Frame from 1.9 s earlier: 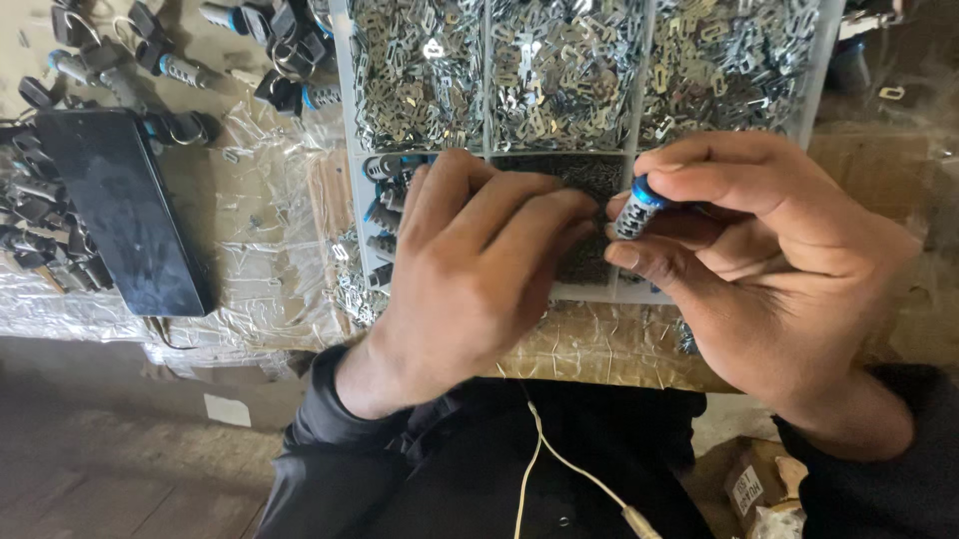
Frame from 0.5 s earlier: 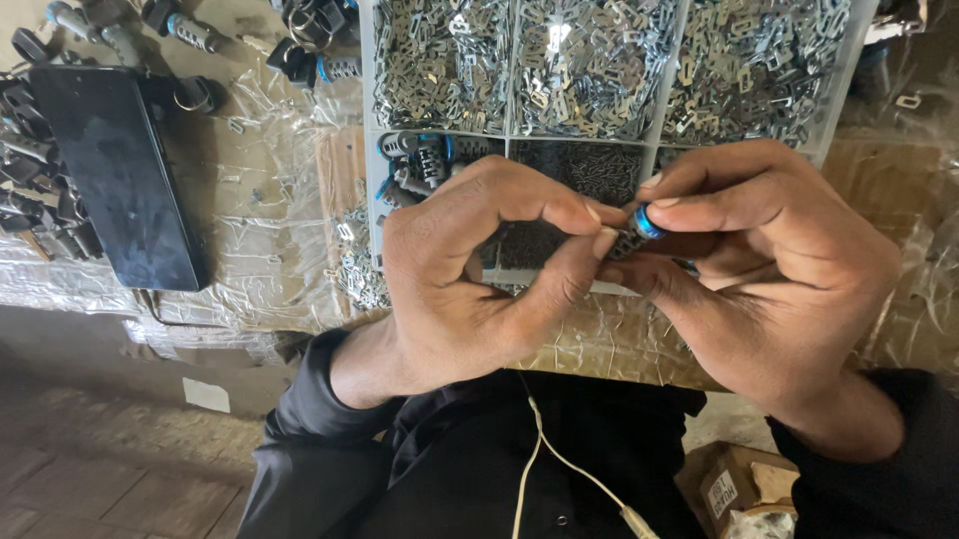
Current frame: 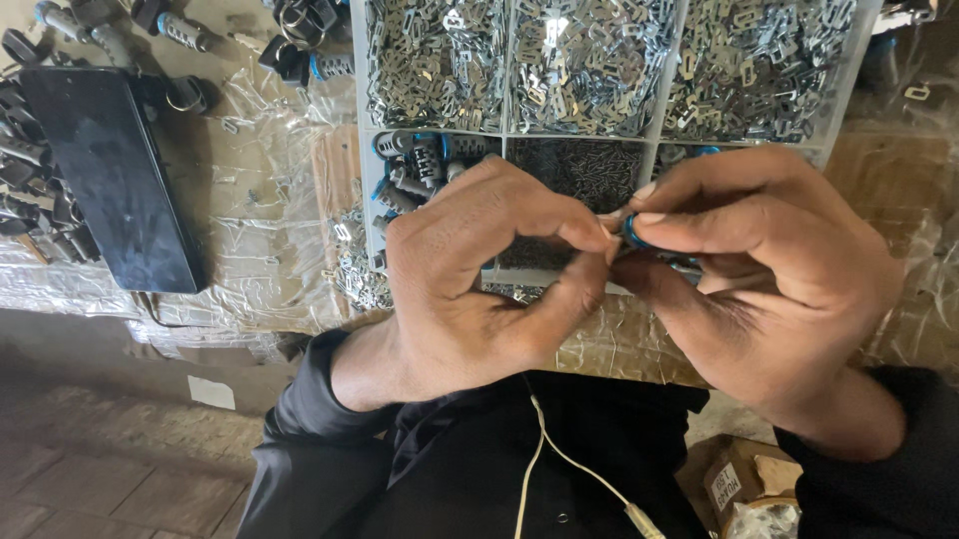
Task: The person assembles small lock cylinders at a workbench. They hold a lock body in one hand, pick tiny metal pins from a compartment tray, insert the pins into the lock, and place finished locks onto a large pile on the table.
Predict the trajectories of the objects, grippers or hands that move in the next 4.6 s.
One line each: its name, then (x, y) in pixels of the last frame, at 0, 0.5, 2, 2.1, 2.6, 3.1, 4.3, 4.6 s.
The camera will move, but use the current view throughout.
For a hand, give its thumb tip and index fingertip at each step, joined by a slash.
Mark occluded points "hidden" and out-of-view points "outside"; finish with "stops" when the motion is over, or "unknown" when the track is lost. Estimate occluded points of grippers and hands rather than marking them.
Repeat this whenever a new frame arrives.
grey lock cylinder with blue cap: (631, 232) (653, 208) (659, 198) (657, 201) (659, 204) (649, 227) stops
left hand: (590, 254)/(587, 233) (569, 203)/(577, 175) (580, 208)/(564, 191) (594, 230)/(594, 210) (576, 208)/(558, 194) (605, 242)/(586, 224) (599, 229)/(573, 200) (604, 237)/(572, 205)
right hand: (618, 251)/(650, 224) (643, 233)/(680, 168) (647, 223)/(682, 163) (654, 227)/(681, 167) (654, 230)/(690, 170) (651, 243)/(681, 193) (637, 246)/(666, 194) (632, 246)/(664, 198)

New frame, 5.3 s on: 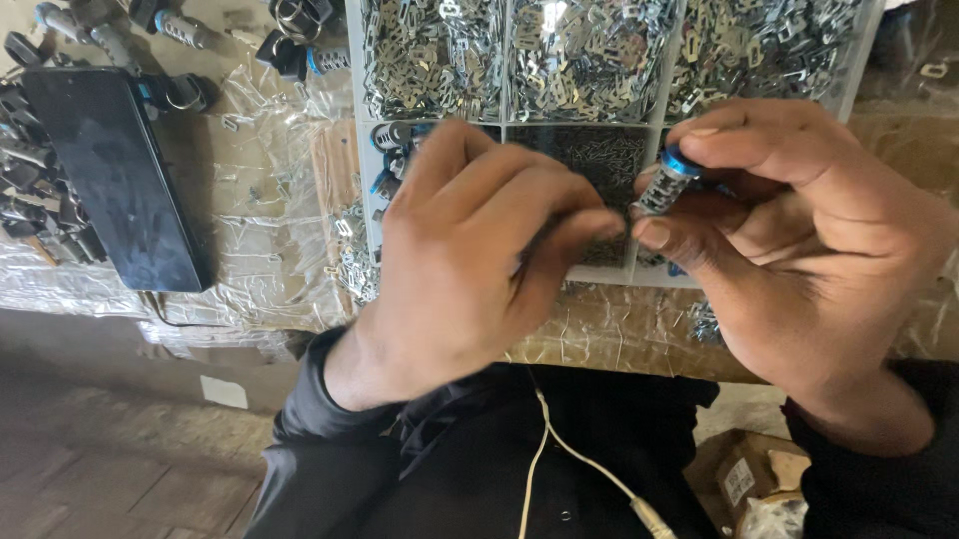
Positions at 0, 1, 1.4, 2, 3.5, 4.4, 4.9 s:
grey lock cylinder with blue cap: (667, 181) (646, 220) (641, 225) (639, 225) (635, 222) (683, 293) (673, 427)
left hand: (618, 210)/(593, 196) (607, 229)/(581, 209) (600, 233)/(565, 210) (594, 243)/(566, 220) (608, 248)/(570, 218) (512, 321)/(533, 293) unknown
right hand: (658, 211)/(693, 142) (641, 234)/(678, 193) (628, 248)/(670, 206) (634, 237)/(671, 197) (640, 227)/(659, 191) (683, 340)/(730, 278) (654, 447)/(701, 419)

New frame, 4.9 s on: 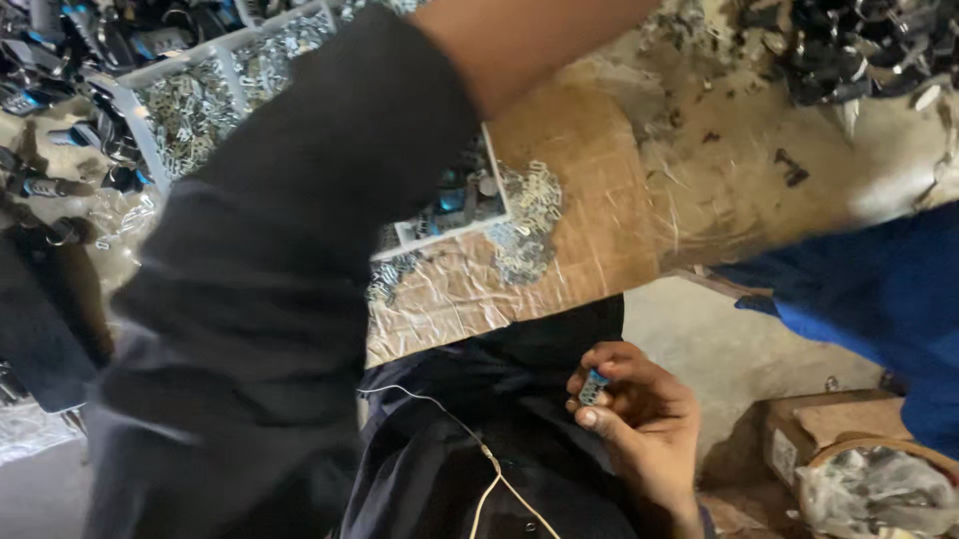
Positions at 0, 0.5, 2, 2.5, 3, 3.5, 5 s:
grey lock cylinder with blue cap: (592, 388) (540, 346) (823, 316) (703, 278) (535, 393) (533, 397) (494, 393)
black-headed keys on a ring: hidden hidden (617, 259) (555, 254) stops
right hand: (585, 414)/(609, 371) (536, 373)/(547, 332) (759, 334)/(841, 287) (683, 316)/(730, 248) (535, 425)/(541, 379) (529, 422)/(535, 380) (496, 418)/(494, 364)

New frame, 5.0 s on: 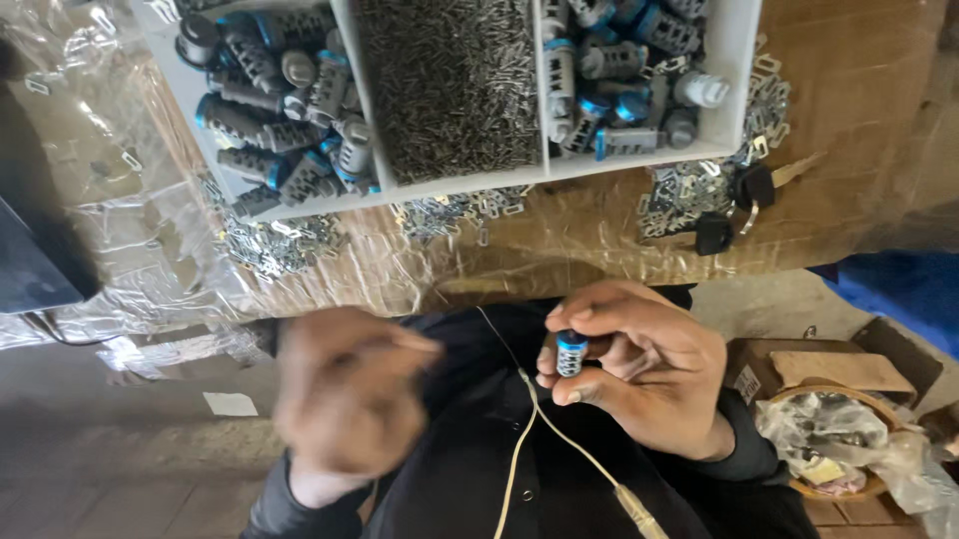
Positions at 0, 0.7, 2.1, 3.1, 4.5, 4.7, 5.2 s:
grey lock cylinder with blue cap: (569, 353) hidden (649, 354) (661, 361) hidden (590, 352) (588, 340)
left hand: (412, 333)/(420, 332) (532, 413)/(530, 384) (595, 288)/(622, 228) (590, 295)/(604, 251) (511, 395)/(531, 366) (534, 313)/(541, 267) (538, 367)/(549, 355)
right hand: (565, 379)/(578, 321) (548, 405)/(538, 368) (642, 382)/(656, 341) (638, 386)/(670, 341) (547, 424)/(548, 388) (591, 383)/(601, 331) (586, 368)/(594, 311)

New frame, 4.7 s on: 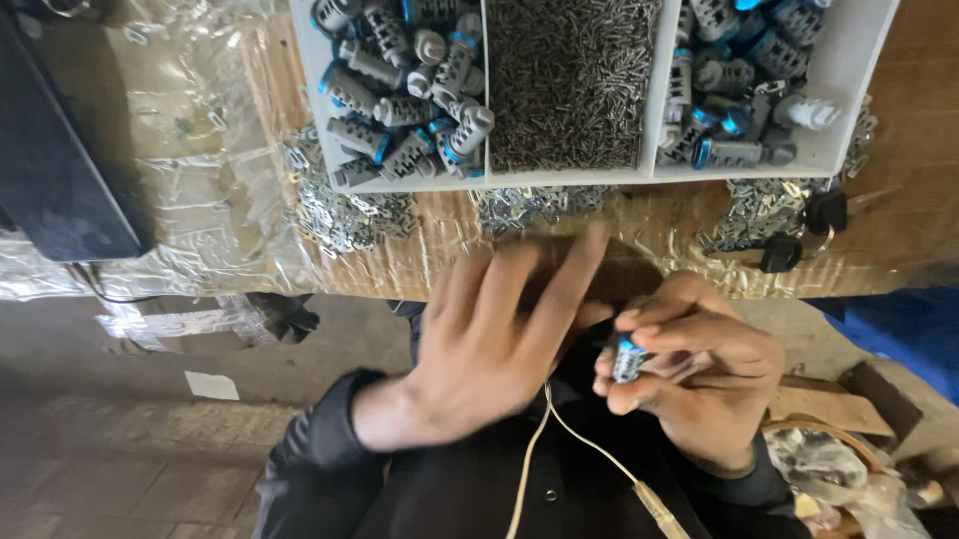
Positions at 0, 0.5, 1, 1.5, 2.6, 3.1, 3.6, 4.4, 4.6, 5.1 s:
grey lock cylinder with blue cap: (628, 359) (624, 348) (545, 358) (604, 359) (780, 351) (611, 331) (391, 517) hidden hidden hidden
black-headed keys on a ring: (806, 232) (806, 232) (806, 232) (806, 232) (806, 232) (614, 361) hidden hidden hidden hidden
left hand: (577, 316)/(593, 271) (579, 369)/(600, 356) (515, 402)/(525, 373) (473, 320)/(463, 292) (679, 330)/(719, 293) (553, 358)/(552, 347) (84, 384)/(99, 435) (488, 91)/(480, 62) (501, 99)/(500, 59) (553, 134)/(556, 118)
right hand: (626, 390)/(641, 340) (620, 375)/(633, 320) (549, 393)/(550, 339) (604, 386)/(608, 331) (781, 377)/(789, 346) (630, 356)/(630, 318) (580, 419)/(598, 327) (633, 114)/(633, 77) (658, 94)/outside (633, 85)/(624, 18)

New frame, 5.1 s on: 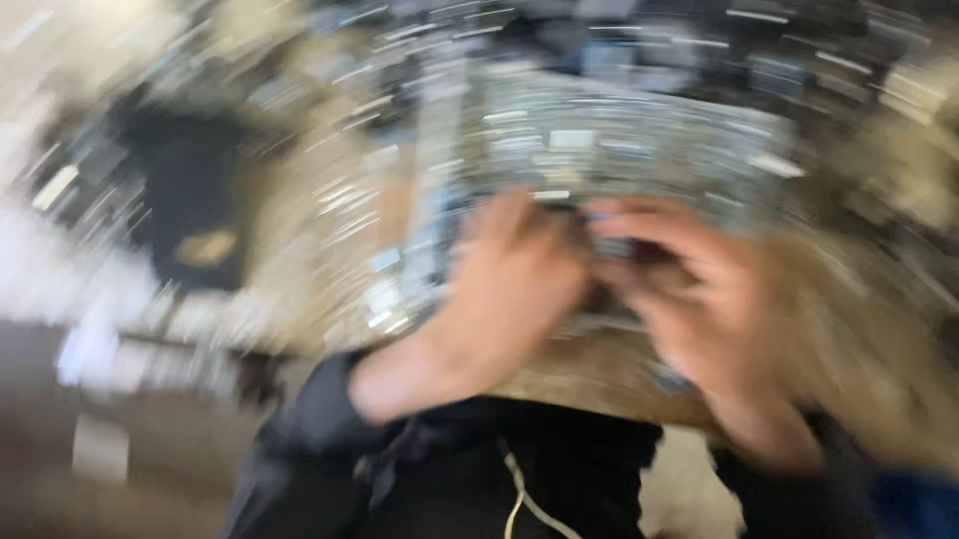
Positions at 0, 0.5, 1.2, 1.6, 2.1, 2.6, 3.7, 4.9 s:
grey lock cylinder with blue cap: (607, 237) (716, 217) (722, 215) (722, 211) (716, 211) (722, 207) (638, 256) (625, 277)
left hand: (548, 280)/(552, 269) (644, 242)/(618, 239) (196, 303)/(175, 289) (184, 291)/(178, 283) (192, 281)/(124, 196) (580, 275)/(587, 254) (599, 271)/(598, 251) (617, 293)/(608, 250)
right hand: (609, 264)/(608, 227) (700, 254)/(725, 201) (706, 251)/(725, 205) (706, 248)/(726, 199) (699, 247)/(726, 205) (690, 248)/(696, 218) (628, 272)/(653, 230) (622, 284)/(646, 254)

